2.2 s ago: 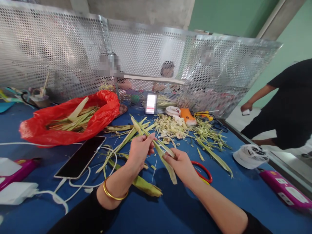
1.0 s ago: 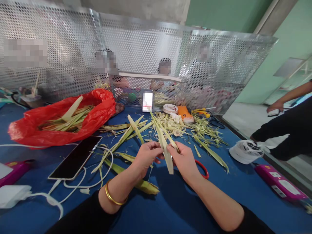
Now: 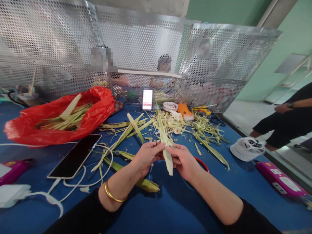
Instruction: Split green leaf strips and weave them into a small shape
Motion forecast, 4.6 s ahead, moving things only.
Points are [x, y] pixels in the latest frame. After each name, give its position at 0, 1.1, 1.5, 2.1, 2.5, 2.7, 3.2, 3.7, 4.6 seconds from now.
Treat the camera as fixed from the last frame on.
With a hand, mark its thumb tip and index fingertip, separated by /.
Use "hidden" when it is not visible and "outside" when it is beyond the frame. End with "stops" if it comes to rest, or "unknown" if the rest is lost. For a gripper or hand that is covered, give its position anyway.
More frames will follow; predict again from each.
narrow pale green leaf strips: [166, 148] [165, 147] [180, 135] [198, 128] [255, 124] [300, 127] [164, 141] [162, 143] [153, 146]
left hand: [169, 143]/[167, 150] [168, 143]/[164, 149] [159, 139]/[155, 142] [148, 134]/[147, 137] [142, 133]/[140, 135] [137, 128]/[136, 131] [160, 140]/[163, 141] [163, 143]/[163, 145] [166, 142]/[169, 145]
right hand: [165, 148]/[167, 151] [168, 145]/[170, 151] [180, 140]/[183, 146] [212, 131]/[215, 139] [273, 126]/[269, 135] [308, 130]/[311, 138] [166, 144]/[170, 151] [165, 144]/[169, 156] [159, 152]/[162, 164]

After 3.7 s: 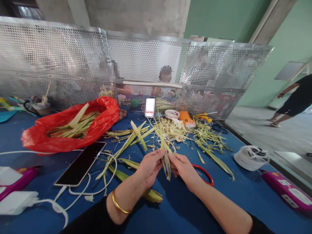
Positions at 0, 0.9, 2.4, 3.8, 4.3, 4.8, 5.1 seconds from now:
narrow pale green leaf strips: [165, 151] [157, 153] [104, 134] [104, 133] [98, 134] [102, 133] [104, 133]
wide pale green husk leaf: [139, 135] [139, 135] [151, 121] [152, 138] [146, 143] [146, 143] [153, 143]
folded green husk leaf: [128, 142] [128, 142] [128, 142] [128, 142] [131, 140] [140, 140] [138, 140]
left hand: [166, 151]/[166, 153] [169, 150]/[172, 153] [113, 124]/[113, 124] [111, 123]/[111, 122] [107, 123]/[106, 122] [112, 124]/[112, 123] [112, 124]/[113, 123]
right hand: [168, 152]/[172, 164] [163, 160]/[165, 172] [157, 120]/[158, 117] [155, 138]/[158, 140] [142, 129]/[140, 131] [150, 127]/[149, 124] [132, 132]/[130, 133]

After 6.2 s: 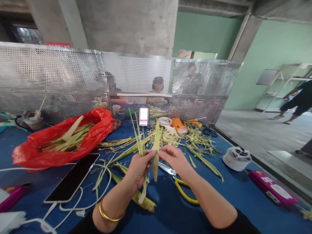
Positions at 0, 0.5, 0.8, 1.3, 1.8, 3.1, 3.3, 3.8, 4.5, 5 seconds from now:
narrow pale green leaf strips: [142, 153] [143, 153] [144, 156] [139, 154] [142, 155] [145, 154] [143, 152] [135, 150] [112, 141] [139, 150]
wide pale green husk leaf: [156, 150] [155, 148] [149, 146] [153, 144] [154, 144] [152, 146] [154, 146] [147, 151] [142, 151] [144, 144]
left hand: [158, 151]/[154, 156] [160, 153]/[157, 155] [161, 155]/[156, 159] [155, 152]/[152, 157] [156, 152]/[154, 157] [156, 153]/[151, 159] [156, 153]/[151, 160] [150, 148]/[147, 151] [124, 136]/[121, 144] [153, 152]/[149, 158]
right hand: [160, 152]/[160, 154] [157, 157]/[161, 162] [157, 157]/[160, 162] [156, 156]/[159, 151] [158, 159]/[158, 155] [161, 158]/[160, 153] [163, 157]/[161, 155] [159, 161]/[158, 164] [161, 156]/[164, 163] [159, 154]/[160, 159]

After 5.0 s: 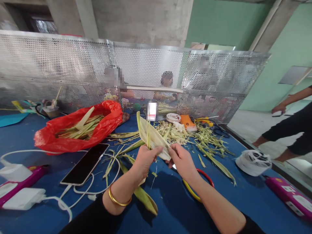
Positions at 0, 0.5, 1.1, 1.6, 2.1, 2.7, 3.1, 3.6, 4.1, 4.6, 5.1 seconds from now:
narrow pale green leaf strips: [148, 143] [153, 145] [154, 146] [155, 146] [154, 145] [155, 145] [154, 145] [154, 144] stops
wide pale green husk leaf: [154, 138] [159, 135] [160, 136] [161, 137] [161, 138] [163, 142] [162, 143] [165, 147] stops
left hand: [163, 146]/[158, 152] [167, 150]/[162, 153] [168, 151]/[162, 155] [169, 153]/[164, 156] [169, 152]/[163, 156] [170, 151]/[165, 155] [170, 152]/[167, 152] [168, 148]/[166, 150] [168, 149]/[166, 150] [166, 147]/[165, 146] [168, 149]/[167, 149]
right hand: [168, 149]/[169, 154] [167, 149]/[169, 154] [166, 150]/[168, 155] [167, 155]/[167, 155] [168, 151]/[169, 154] [168, 149]/[172, 155] [168, 150]/[172, 156] [168, 149]/[172, 157] [168, 148]/[170, 155] [171, 153]/[173, 156] [172, 148]/[175, 154]

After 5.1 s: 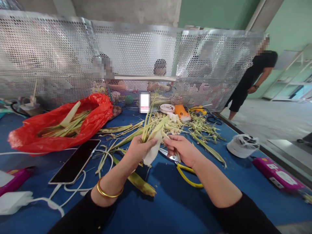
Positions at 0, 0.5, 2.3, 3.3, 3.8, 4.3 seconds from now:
narrow pale green leaf strips: [145, 135] [149, 137] [124, 123] [130, 126] [127, 124] [124, 125]
wide pale green husk leaf: [155, 140] [156, 148] [134, 141] [135, 143] [134, 142] [134, 141]
long green husk leaf: [212, 151] [212, 151] [209, 149] [186, 145] [214, 139] [196, 150]
left hand: [160, 140]/[159, 140] [162, 143]/[160, 145] [134, 130]/[130, 129] [140, 131]/[139, 133] [137, 130]/[135, 132] [131, 134]/[129, 136]
right hand: [163, 139]/[167, 145] [161, 138]/[169, 147] [201, 134]/[202, 138] [181, 132]/[189, 136] [210, 117]/[207, 125] [185, 134]/[191, 131]

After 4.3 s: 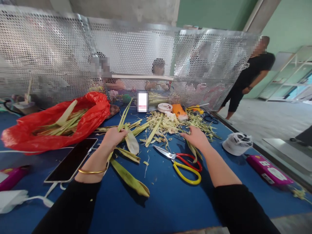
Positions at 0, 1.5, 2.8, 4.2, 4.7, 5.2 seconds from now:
narrow pale green leaf strips: [121, 124] [141, 134] [143, 133] hidden [142, 134] [123, 130]
wide pale green husk leaf: [131, 140] [156, 143] [155, 137] hidden [143, 133] [149, 133]
left hand: [128, 132]/[126, 135] [156, 139]/[151, 142] [154, 141]/[152, 140] unknown
right hand: [182, 133]/[187, 129] [157, 144]/[159, 146] [165, 137]/[165, 141] [196, 118]/[194, 121] [158, 146]/[161, 153] [167, 140]/[167, 147]

